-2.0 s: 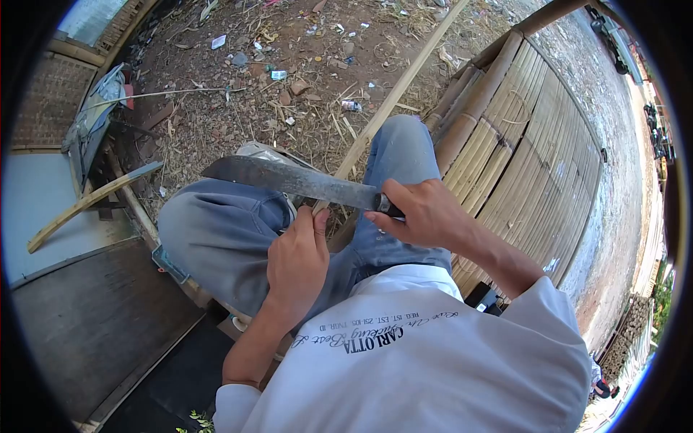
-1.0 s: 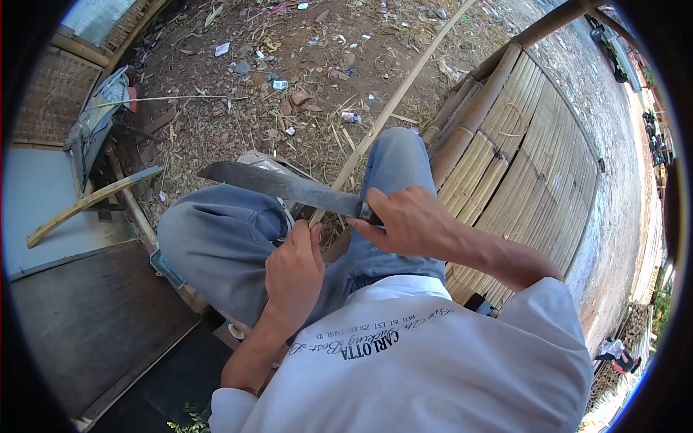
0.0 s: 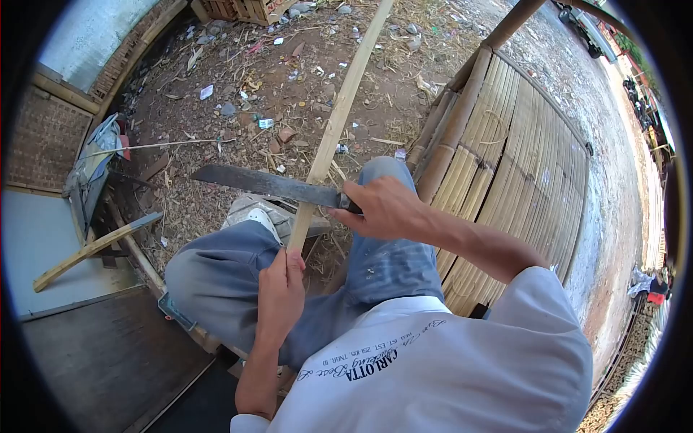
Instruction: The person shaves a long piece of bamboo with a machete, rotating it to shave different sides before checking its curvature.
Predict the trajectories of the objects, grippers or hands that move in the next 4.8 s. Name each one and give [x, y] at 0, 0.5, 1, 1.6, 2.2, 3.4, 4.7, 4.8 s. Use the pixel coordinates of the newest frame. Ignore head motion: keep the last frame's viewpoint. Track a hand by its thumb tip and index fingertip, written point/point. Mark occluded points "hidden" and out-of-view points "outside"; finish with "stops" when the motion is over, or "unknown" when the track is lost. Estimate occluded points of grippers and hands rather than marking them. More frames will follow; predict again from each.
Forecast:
machete with black handle: [290, 189] [354, 103] [310, 189] [322, 189] [304, 235] [355, 167] [317, 202] [348, 158]
long pale bamboo strip: [323, 162] [329, 190] [346, 169] [364, 167] [342, 195] [317, 222] [309, 244] [313, 244]
left hand: [295, 247]/[299, 267] [299, 264]/[302, 285] [303, 271]/[307, 291] [309, 271]/[312, 297] [307, 257]/[311, 291] [299, 258]/[305, 283] [295, 259]/[301, 293] [297, 262]/[303, 295]
right hand: [336, 212]/[359, 200] [368, 156]/[391, 161] [362, 198]/[386, 192] [370, 224]/[390, 215] [369, 232]/[378, 228] [368, 197]/[369, 216] [357, 204]/[369, 215] [365, 185]/[374, 196]

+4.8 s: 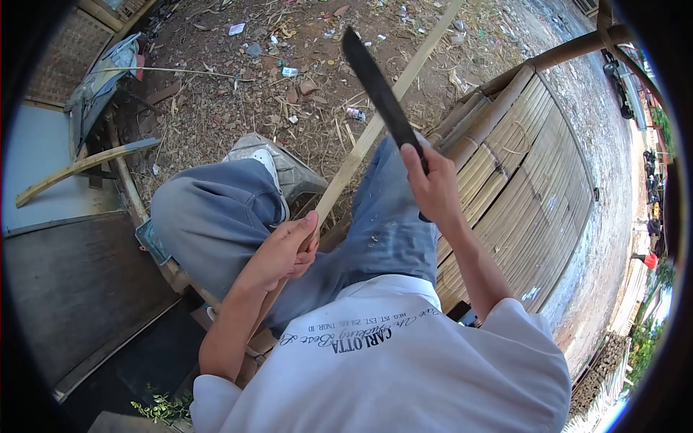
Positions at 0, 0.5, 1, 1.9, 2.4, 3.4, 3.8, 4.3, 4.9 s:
machete with black handle: [392, 114] [349, 141] [436, 106] [330, 118] [317, 189] [410, 95] [409, 102] [382, 117] [311, 190]
long pale bamboo strip: [334, 191] [332, 187] [333, 194] [335, 155] [339, 166] [331, 185] [328, 193] [327, 178] [349, 181]
left hand: [312, 206]/[308, 244] [312, 204]/[310, 240] [317, 215]/[312, 236] [304, 184]/[289, 208] [298, 195]/[291, 228] [308, 212]/[291, 222] [311, 214]/[292, 224] [295, 218]/[280, 230] [297, 207]/[287, 247]
right hand: [403, 145]/[406, 160] [380, 178]/[388, 186] [438, 123]/[424, 135] [376, 164]/[370, 163] [373, 222]/[366, 178] [421, 158]/[427, 163] [428, 149]/[436, 159] [427, 162]/[433, 169] [371, 224]/[380, 220]

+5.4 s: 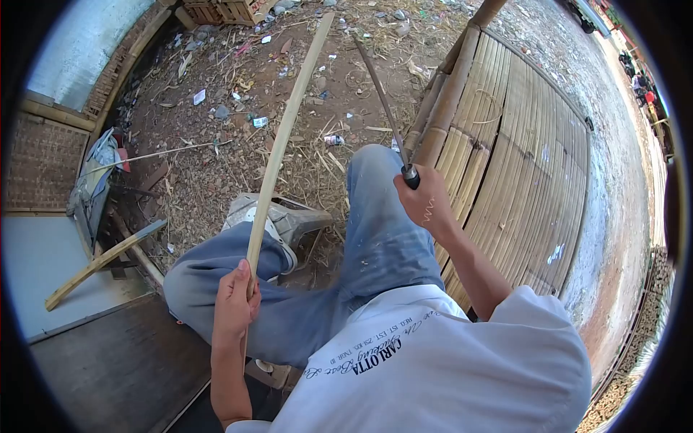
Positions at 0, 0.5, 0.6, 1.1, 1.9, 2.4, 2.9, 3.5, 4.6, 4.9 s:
machete with black handle: [390, 119] [295, 199] [398, 75] [396, 150] [450, 177] [440, 183] [467, 188] [466, 185] stops
long pale bamboo strip: [260, 216] [288, 239] [295, 246] [294, 246] [253, 263] [220, 266] [222, 238] [216, 239] [271, 267] [275, 270]
left hand: [239, 255]/[255, 288] [263, 262]/[271, 287] [265, 271]/[270, 296] [279, 258]/[268, 268] [139, 349]/[128, 361] [142, 321]/[142, 305] [127, 302]/[120, 281] [127, 297]/[126, 281] [160, 315]/[149, 316] [165, 305]/[152, 308]
right hand: [399, 173]/[409, 184] [350, 218]/[357, 212] [411, 126]/[417, 137] [371, 156]/[371, 173] [430, 163]/[426, 168] [427, 161]/[427, 170] [464, 163]/[463, 171] [471, 155]/[464, 169] [453, 156]/[455, 162] [452, 160]/[453, 165]

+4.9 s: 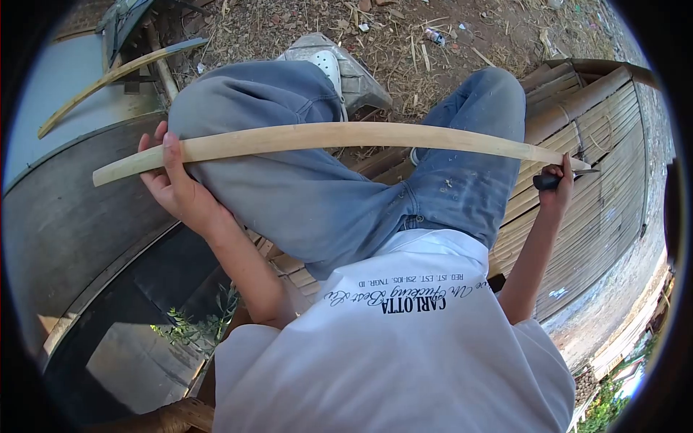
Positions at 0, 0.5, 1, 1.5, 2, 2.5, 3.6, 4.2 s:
machete with black handle: [561, 178] [565, 184] [516, 163] [517, 154] [522, 155] [546, 164] [526, 145] [517, 146]
long pale bamboo strip: [352, 134] [364, 141] [408, 136] [408, 136] [424, 137] [476, 138] [470, 132] [466, 130]
left hand: [166, 131]/[145, 133] [346, 162]/[313, 111] unknown
right hand: [567, 152]/[565, 157] [570, 157]/[564, 164] [507, 176]/[490, 183] [504, 169]/[490, 181] [520, 171]/[499, 176] [542, 175]/[528, 179] [528, 158]/[510, 173] [530, 157]/[513, 179]

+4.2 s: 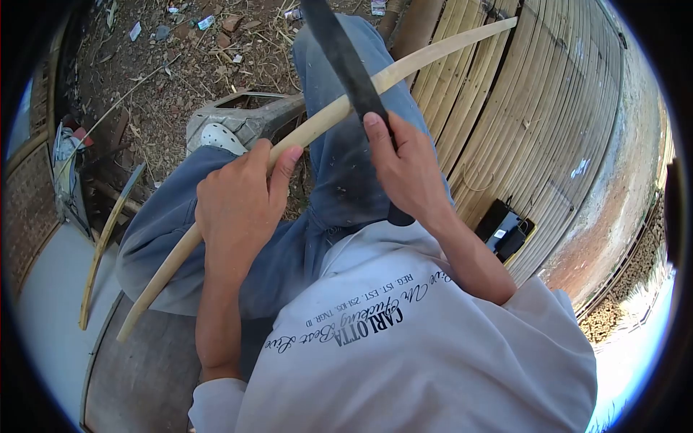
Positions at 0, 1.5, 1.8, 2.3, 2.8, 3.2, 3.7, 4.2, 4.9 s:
machete with black handle: [365, 100] [441, 67] [415, 74] [417, 76] [392, 95] [449, 63] [440, 62] [387, 88] [382, 88]
long pale bamboo strip: [309, 130] [321, 121] [318, 123] [310, 130] [321, 121] [323, 121] [322, 119] [316, 120] [313, 122]
right hand: [387, 99]/[395, 134] [422, 90]/[417, 117] [417, 87]/[413, 111] [413, 86]/[412, 113] [416, 96]/[415, 121] [446, 75]/[439, 102] [435, 77]/[428, 101] [388, 106]/[393, 128] [385, 107]/[391, 128]

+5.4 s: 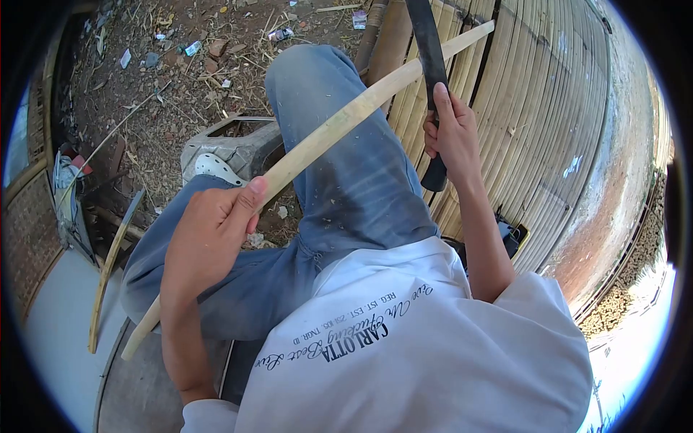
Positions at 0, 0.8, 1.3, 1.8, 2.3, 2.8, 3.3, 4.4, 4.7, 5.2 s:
machete with black handle: [434, 71] [433, 78] [439, 74] [377, 94] [356, 109] [331, 134] [332, 134] [358, 101] [337, 121] [382, 94]
long pale bamboo strip: [298, 159] [314, 156] [326, 155] [289, 149] [276, 158] [270, 165] [267, 169] [271, 167] [262, 173] [262, 177]
left hand: [257, 173]/[237, 231] [266, 194]/[248, 222] [242, 221]/[220, 256] [235, 180]/[223, 213] [238, 178]/[228, 207] [237, 178]/[230, 206] [239, 178]/[229, 208] [239, 180]/[229, 210] stops
right hand: [440, 81]/[431, 111] [435, 88]/[428, 121] [441, 83]/[430, 115] [374, 110]/[382, 136] [348, 134]/[361, 157] [333, 151]/[350, 170] [346, 139]/[357, 164] [354, 123]/[366, 150] [337, 138]/[353, 159] [381, 109]/[382, 132]

